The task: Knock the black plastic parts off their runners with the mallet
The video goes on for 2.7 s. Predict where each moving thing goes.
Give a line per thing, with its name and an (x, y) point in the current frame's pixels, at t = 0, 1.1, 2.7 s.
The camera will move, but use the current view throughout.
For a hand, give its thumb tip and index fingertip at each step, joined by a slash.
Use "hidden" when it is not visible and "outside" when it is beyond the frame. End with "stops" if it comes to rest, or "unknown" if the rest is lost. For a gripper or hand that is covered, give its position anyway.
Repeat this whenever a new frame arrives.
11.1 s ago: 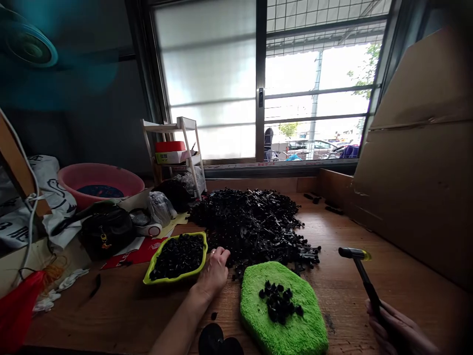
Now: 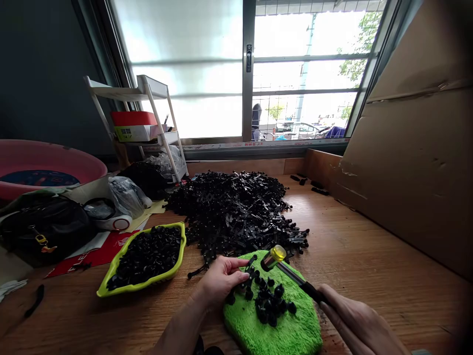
yellow-headed mallet: hidden (291, 271) (320, 277)
black plastic runner with parts: (248, 271) (249, 268) (258, 276)
left hand: (255, 276)/(257, 263) (255, 276)/(254, 265) (248, 268)/(260, 271)

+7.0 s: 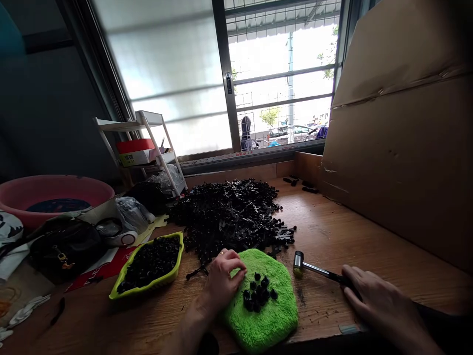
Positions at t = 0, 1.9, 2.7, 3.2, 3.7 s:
yellow-headed mallet: (324, 273) hidden (322, 270) (311, 265) (298, 259)
black plastic runner with parts: hidden (188, 302) (209, 288) (224, 285) (225, 286)
left hand: (246, 270)/(249, 275) (175, 308)/(191, 302) (214, 272)/(212, 273) (230, 277)/(226, 277) (230, 279)/(224, 277)

